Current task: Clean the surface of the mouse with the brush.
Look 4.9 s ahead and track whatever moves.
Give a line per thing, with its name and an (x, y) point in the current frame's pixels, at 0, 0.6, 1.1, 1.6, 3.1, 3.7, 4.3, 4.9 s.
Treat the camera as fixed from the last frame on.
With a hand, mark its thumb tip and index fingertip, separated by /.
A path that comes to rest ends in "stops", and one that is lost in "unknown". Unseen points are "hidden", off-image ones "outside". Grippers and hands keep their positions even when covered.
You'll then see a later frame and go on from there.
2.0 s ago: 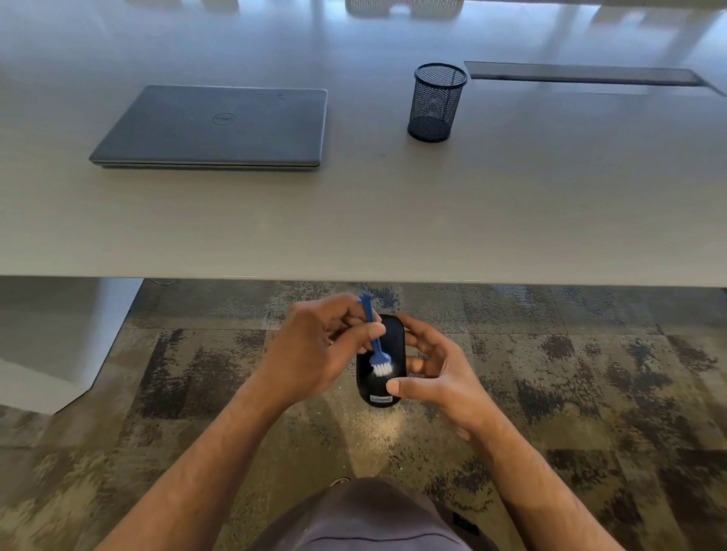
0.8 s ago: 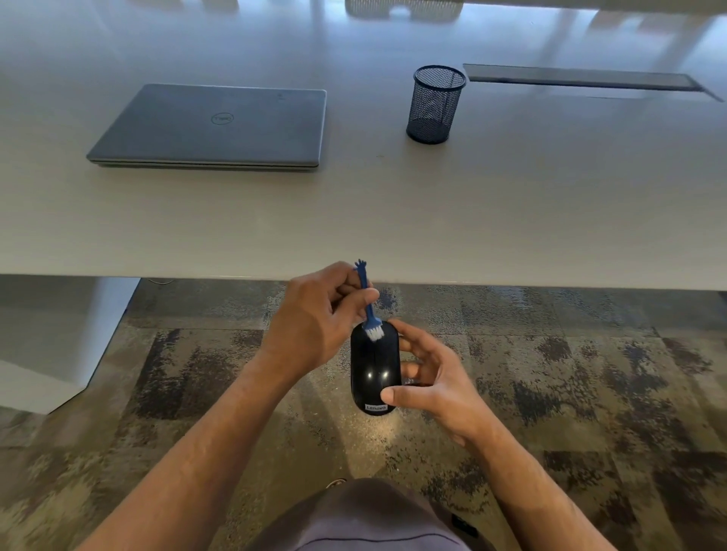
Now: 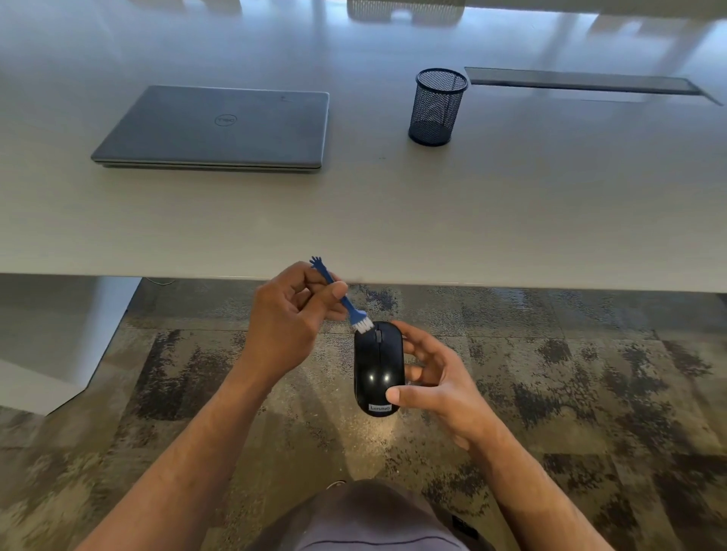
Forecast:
black computer mouse: (378, 369) (392, 350) (385, 352) (383, 360) (374, 382) (380, 378) stops
small blue brush: (342, 295) (337, 340) (357, 352) (366, 319) (396, 339) (377, 350) (346, 305) (332, 297)
left hand: (341, 289)/(339, 288) (334, 329)/(337, 323) (357, 342)/(355, 340) (372, 314)/(367, 314) (404, 329)/(394, 329) (378, 342)/(374, 338) (342, 296)/(342, 295) (328, 285)/(328, 286)
right hand: (389, 394)/(391, 326) (402, 380)/(401, 317) (395, 379)/(395, 313) (392, 385)/(394, 320) (382, 402)/(384, 337) (388, 402)/(391, 335) (388, 404)/(390, 334) (391, 398)/(392, 329)

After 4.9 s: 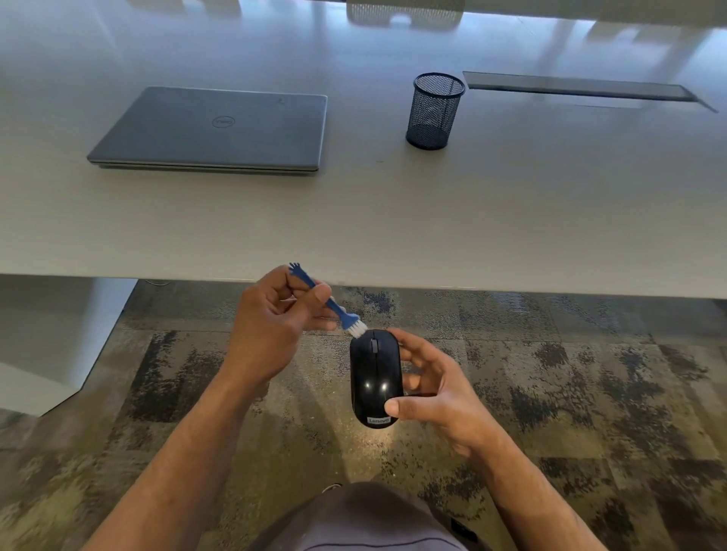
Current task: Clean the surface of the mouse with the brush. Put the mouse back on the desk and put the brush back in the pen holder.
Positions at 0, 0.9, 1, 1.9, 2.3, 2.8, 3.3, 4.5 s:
black computer mouse: (376, 378) (382, 370) (386, 365) (383, 340) (369, 340) (398, 296) (410, 276) (383, 169)
small blue brush: (327, 300) (329, 302) (331, 328) (284, 316) (288, 286) (310, 332) (329, 305) (325, 174)
left hand: (323, 288)/(323, 289) (327, 295)/(326, 295) (330, 316)/(330, 312) (276, 309)/(280, 301) (283, 277)/(280, 272) (305, 329)/(307, 316) (328, 301)/(330, 293) (318, 166)/(318, 162)
right hand: (385, 402)/(387, 333) (394, 397)/(389, 326) (398, 393)/(391, 322) (392, 372)/(387, 299) (380, 369)/(374, 297) (410, 324)/(410, 262) (421, 302)/(419, 243) (385, 179)/(388, 150)

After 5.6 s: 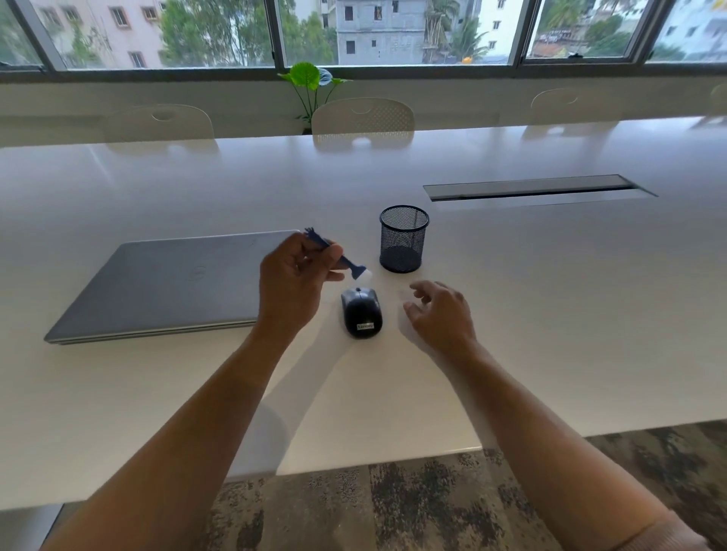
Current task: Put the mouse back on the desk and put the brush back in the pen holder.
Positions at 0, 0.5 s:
small blue brush: (338, 257) (386, 195)
left hand: (334, 250)/(333, 252) (390, 187)/(382, 196)
right hand: (406, 305)/(409, 288) (401, 308)/(408, 313)

